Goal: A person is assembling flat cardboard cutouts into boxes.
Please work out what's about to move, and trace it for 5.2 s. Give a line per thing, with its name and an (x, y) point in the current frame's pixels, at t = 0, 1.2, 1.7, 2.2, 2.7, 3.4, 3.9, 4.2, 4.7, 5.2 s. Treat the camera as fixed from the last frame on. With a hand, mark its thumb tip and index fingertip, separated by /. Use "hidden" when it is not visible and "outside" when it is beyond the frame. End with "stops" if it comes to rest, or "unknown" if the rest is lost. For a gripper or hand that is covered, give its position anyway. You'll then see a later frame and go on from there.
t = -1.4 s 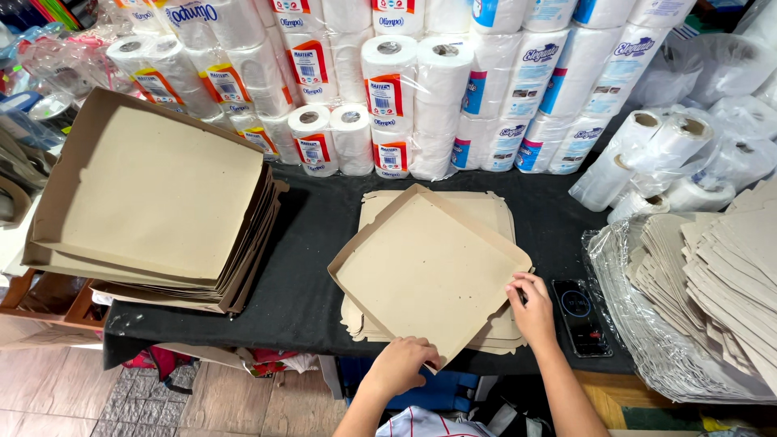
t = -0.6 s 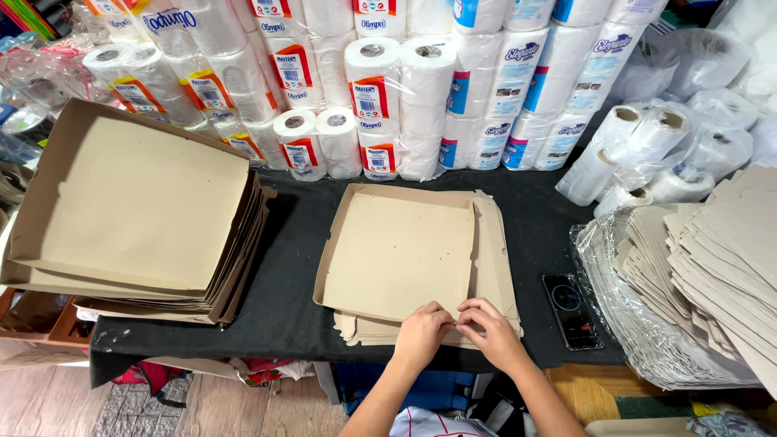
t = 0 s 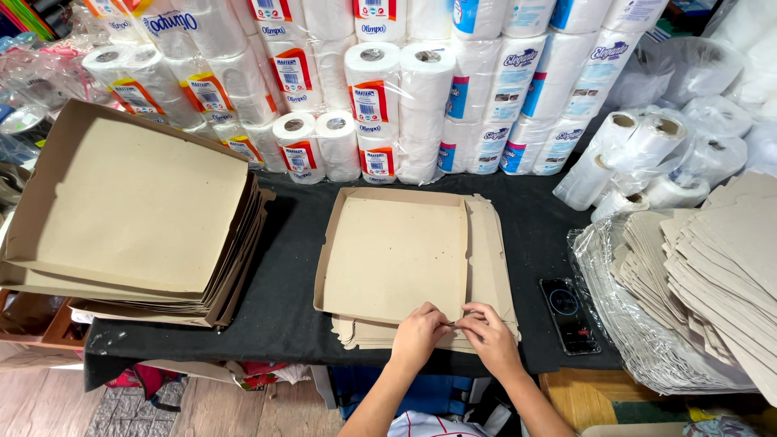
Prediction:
brown cardboard box tray: (395, 256) (399, 256) (400, 256) (413, 257) (420, 259) (406, 262) (392, 255) stops
left hand: (448, 328)/(444, 326) (446, 323)/(444, 325) (441, 334)/(437, 323) (383, 336)/(386, 330) (406, 341)/(402, 344) (429, 350)/(426, 348) (439, 326)/(437, 326) (439, 327)/(437, 328) (429, 328)/(432, 327) (428, 319)/(437, 323)
right hand: (462, 326)/(457, 327) (472, 326)/(470, 328) (472, 324)/(468, 325) (512, 306)/(509, 301) (458, 328)/(457, 314) (445, 353)/(450, 329) (455, 331)/(451, 331) (450, 331)/(448, 331) (464, 330)/(467, 332) (479, 327)/(454, 320)

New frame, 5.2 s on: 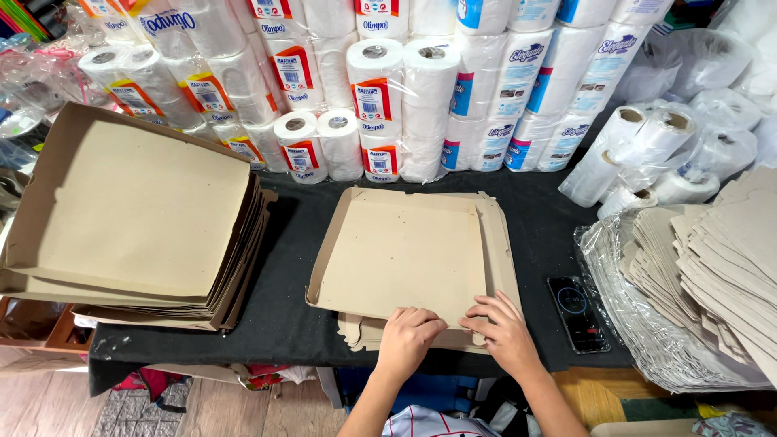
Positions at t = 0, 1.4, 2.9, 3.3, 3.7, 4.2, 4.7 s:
brown cardboard box tray: (402, 257) (459, 296) (473, 257) (478, 235) (447, 253) (437, 269) (433, 271)
left hand: (436, 323)/(445, 327) (359, 336)/(331, 340) (379, 307)/(367, 304) (372, 300)/(353, 313) (372, 301)/(360, 309) (372, 310)/(354, 295) (369, 307)/(369, 287)
right hand: (486, 330)/(461, 324) (587, 305)/(586, 301) (532, 296)/(542, 279) (545, 292)/(545, 283) (527, 298)/(538, 276) (514, 312)/(520, 285) (508, 311)/(505, 284)

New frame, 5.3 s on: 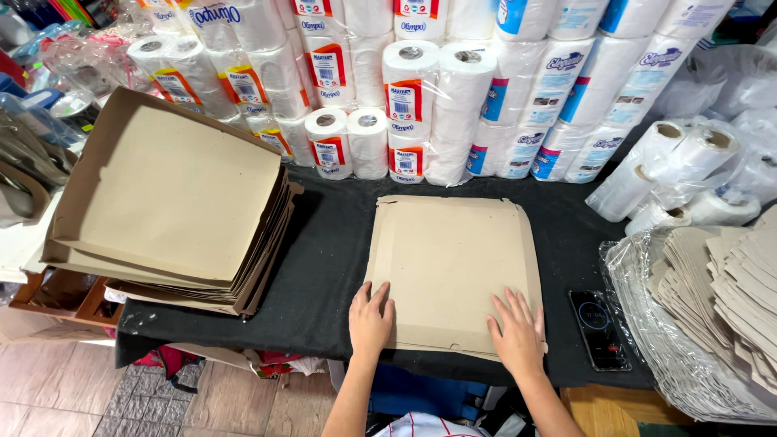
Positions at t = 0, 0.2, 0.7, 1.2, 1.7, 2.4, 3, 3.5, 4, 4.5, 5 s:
brown cardboard box tray: (170, 187) (170, 187) (170, 187) (170, 187) (178, 192) (178, 189) (176, 190) (158, 198) (159, 213) (230, 198) (333, 229)
left hand: (389, 300)/(386, 283) (392, 305)/(386, 284) (324, 307)/(317, 285) (210, 306)/(196, 286) (222, 305)/(220, 294) (213, 296)/(214, 288) (200, 301)/(195, 288) (200, 298)/(177, 280) (215, 299)/(206, 300) (284, 292)/(272, 288) (378, 294)/(385, 299)
right hand: (488, 317)/(492, 295) (469, 316)/(472, 298) (395, 302)/(395, 288) (262, 296)/(251, 279) (231, 293)/(228, 289) (217, 286)/(217, 283) (216, 275)/(220, 276) (204, 286)/(206, 289) (217, 297)/(223, 296) (303, 292)/(308, 289) (413, 301)/(412, 297)

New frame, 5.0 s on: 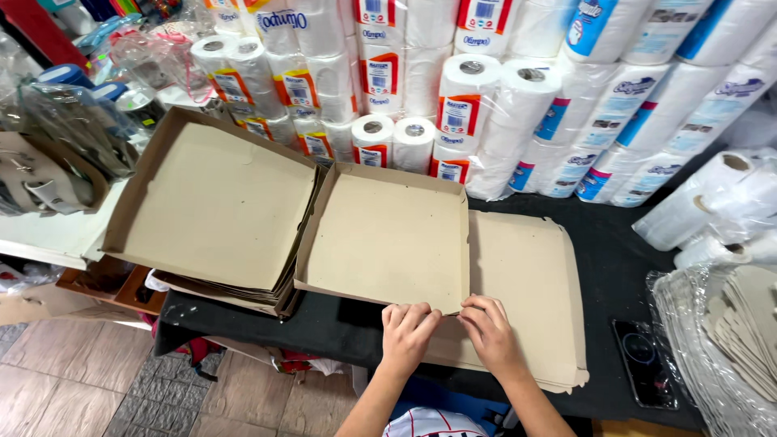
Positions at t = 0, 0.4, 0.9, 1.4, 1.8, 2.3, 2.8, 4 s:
brown cardboard box tray: (386, 239) (439, 271) (455, 271) (453, 270) (463, 277) (494, 285) (500, 280) (473, 279)
left hand: (431, 311)/(437, 315) (490, 335)/(477, 340) (501, 342)/(504, 339) (500, 341)/(492, 342) (480, 345)/(484, 340) (434, 360)/(438, 356) (479, 360)/(476, 368) (506, 355)/(505, 357)
right hand: (462, 319)/(462, 314) (502, 339)/(502, 334) (520, 354)/(511, 342) (512, 346)/(507, 344) (546, 347)/(539, 347) (592, 330)/(587, 325) (514, 364)/(502, 350) (526, 369)/(524, 371)

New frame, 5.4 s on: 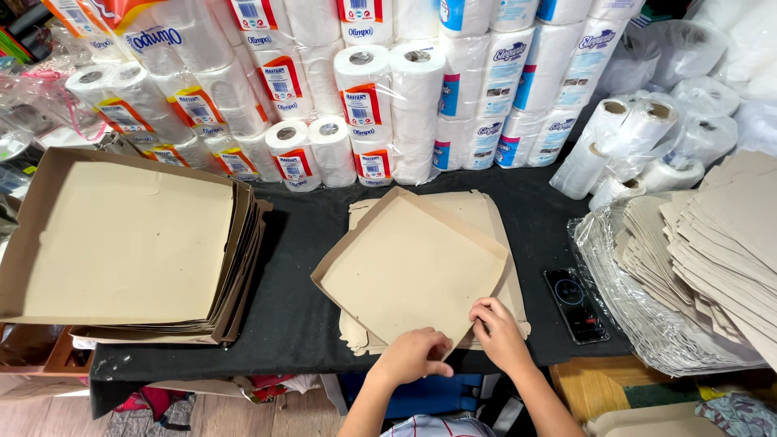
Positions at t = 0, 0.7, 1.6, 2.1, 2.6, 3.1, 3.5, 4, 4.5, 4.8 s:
brown cardboard box tray: (410, 272) (398, 263) (396, 259) (416, 262) (408, 262) (405, 265) (403, 260) (399, 256) (411, 254) (422, 251)
left hand: (449, 374)/(444, 354) (456, 344)/(448, 337) (449, 327)/(449, 328) (401, 329)/(417, 329) (425, 332)/(426, 332) (450, 362)/(445, 347) (447, 338)/(445, 340) (451, 327)/(447, 328) (419, 326)/(426, 316) (403, 325)/(401, 325)
right hand: (477, 319)/(473, 323) (466, 332)/(464, 339) (465, 332)/(465, 336) (510, 306)/(508, 304) (465, 323)/(461, 301) (467, 308)/(463, 308) (467, 310)/(464, 312) (457, 334)/(462, 338) (499, 304)/(497, 306) (516, 290)/(513, 293)

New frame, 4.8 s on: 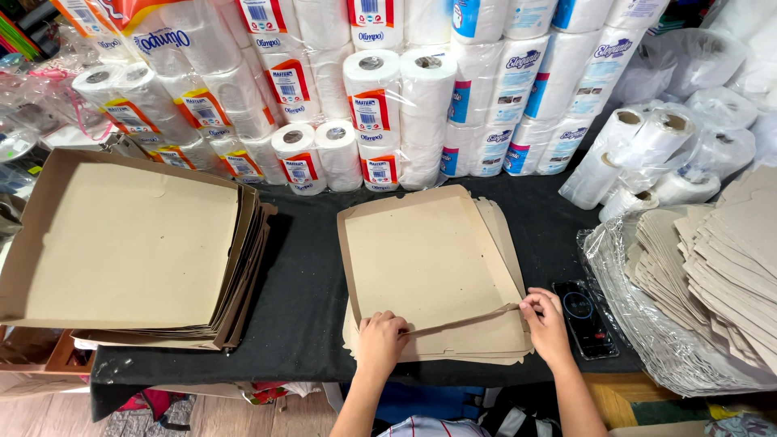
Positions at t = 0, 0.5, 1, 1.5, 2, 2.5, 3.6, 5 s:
brown cardboard box tray: (427, 260) (421, 259) (418, 266) (413, 260) (415, 262) (420, 263) (450, 297) (450, 265)
left hand: (406, 335)/(405, 335) (405, 339)/(409, 340) (449, 378)/(446, 358) (448, 347)/(447, 346) (445, 340)/(445, 344) (441, 327)/(444, 329) (359, 330)/(331, 326) (365, 292)/(360, 283)
right hand: (523, 303)/(520, 305) (498, 311)/(495, 303) (471, 324)/(467, 325) (457, 348)/(460, 351) (464, 354)/(465, 345) (482, 332)/(475, 321) (575, 300)/(577, 292) (520, 292)/(520, 285)

